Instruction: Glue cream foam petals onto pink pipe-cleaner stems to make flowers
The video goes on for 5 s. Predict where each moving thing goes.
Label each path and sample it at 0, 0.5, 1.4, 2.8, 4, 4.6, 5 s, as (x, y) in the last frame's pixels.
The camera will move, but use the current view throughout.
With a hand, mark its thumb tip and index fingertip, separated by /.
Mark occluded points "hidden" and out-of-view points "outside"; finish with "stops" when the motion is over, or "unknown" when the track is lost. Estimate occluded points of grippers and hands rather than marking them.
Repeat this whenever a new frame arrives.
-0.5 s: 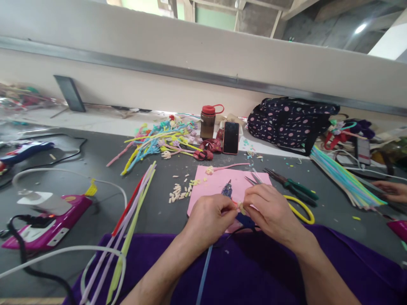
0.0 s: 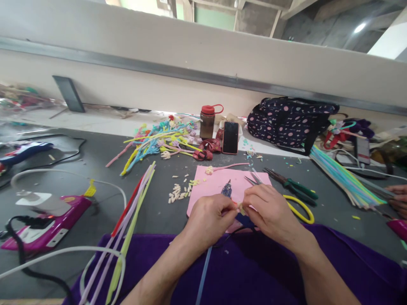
cream foam flower on pink pipe-cleaner stem: (240, 208) (238, 201) (245, 211) (237, 200) (242, 203) (247, 212) (246, 214)
left hand: (233, 210)/(237, 218) (232, 205)/(233, 211) (239, 214)/(236, 221) (235, 208)/(231, 214) (235, 203)/(235, 217) (243, 212)/(236, 223) (245, 214)/(237, 225)
right hand: (244, 206)/(245, 210) (252, 202)/(245, 201) (253, 233)/(242, 197) (261, 224)/(252, 188) (255, 223)/(245, 191) (256, 226)/(240, 204) (254, 225)/(239, 208)

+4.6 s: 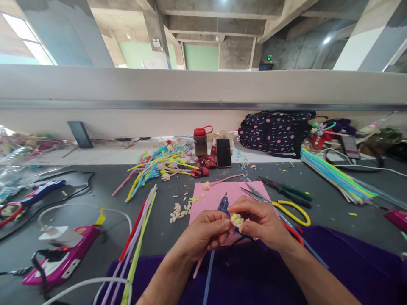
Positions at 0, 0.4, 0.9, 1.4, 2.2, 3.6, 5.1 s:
cream foam flower on pink pipe-cleaner stem: (236, 220) (235, 222) (235, 220) (235, 222) (235, 221) (221, 203) (212, 199)
left hand: (233, 221)/(230, 232) (234, 222)/(230, 233) (232, 222)/(230, 230) (234, 221)/(229, 231) (236, 222)/(228, 236) (223, 209)/(225, 216) (215, 205)/(215, 212)
right hand: (241, 231)/(228, 213) (239, 230)/(229, 217) (237, 227)/(228, 216) (236, 228)/(228, 217) (235, 227)/(228, 221) (241, 204)/(233, 200) (260, 195)/(254, 193)

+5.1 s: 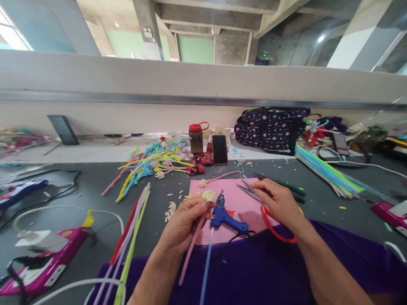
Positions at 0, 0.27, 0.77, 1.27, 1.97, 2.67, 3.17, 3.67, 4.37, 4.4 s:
cream foam flower on pink pipe-cleaner stem: (208, 197) (208, 202) (197, 193) (200, 197) (199, 196) (194, 192) (196, 192) (194, 194) (198, 193) (198, 193)
scissors with red and yellow handles: (267, 204) (265, 204) (264, 205) (254, 207) (229, 213) (237, 207) (225, 215) (226, 214) stops
left hand: (212, 204)/(212, 210) (210, 206)/(212, 211) (201, 199)/(206, 201) (206, 202)/(209, 203) (208, 201)/(212, 205) (201, 195)/(204, 193) (205, 199)/(206, 199) (204, 198)/(203, 199) (210, 200)/(209, 203) (210, 201)/(209, 203)
right hand: (256, 192)/(251, 190) (273, 212)/(271, 204) (277, 214)/(271, 195) unknown

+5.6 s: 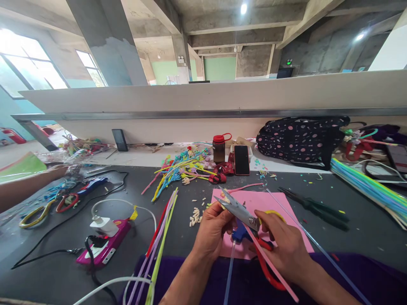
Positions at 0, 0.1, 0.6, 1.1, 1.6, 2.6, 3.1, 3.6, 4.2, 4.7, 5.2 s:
cream foam flower on pink pipe-cleaner stem: (225, 202) (225, 202) (225, 202) (225, 202) (224, 203) (230, 205) (231, 206) stops
left hand: (235, 208)/(234, 211) (235, 208)/(234, 212) (236, 209)/(233, 212) (235, 210)/(233, 213) (236, 209)/(233, 214) (239, 215)/(236, 217) (240, 214)/(239, 222) (243, 215)/(241, 222) (242, 216)/(240, 223) (241, 216)/(238, 221) (242, 217)/(241, 222)

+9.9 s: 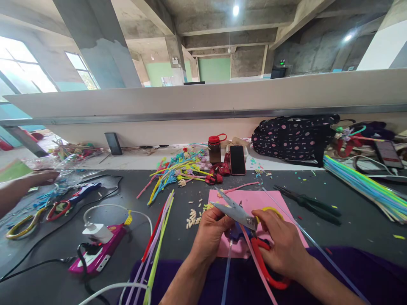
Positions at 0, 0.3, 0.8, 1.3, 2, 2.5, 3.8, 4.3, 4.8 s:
cream foam flower on pink pipe-cleaner stem: (227, 206) (227, 206) (226, 207) (227, 206) (227, 207) (227, 207) (231, 211) (240, 215) (243, 213)
scissors with red and yellow handles: (252, 224) (253, 224) (252, 222) (252, 224) (253, 223) (253, 225) (268, 210) stops
left hand: (238, 215)/(237, 223) (236, 215)/(235, 220) (235, 214)/(233, 220) (238, 215)/(237, 222) (238, 216)/(238, 224) (237, 215)/(235, 223) (235, 217)/(238, 224) (246, 221)/(250, 215) (249, 220)/(249, 225)
right hand: (255, 240)/(253, 214) (258, 239)/(253, 214) (255, 239)/(252, 214) (252, 242)/(251, 216) (252, 242)/(252, 216) (257, 241)/(253, 215) (275, 218)/(274, 207) (245, 232)/(241, 233) (248, 227)/(249, 235)

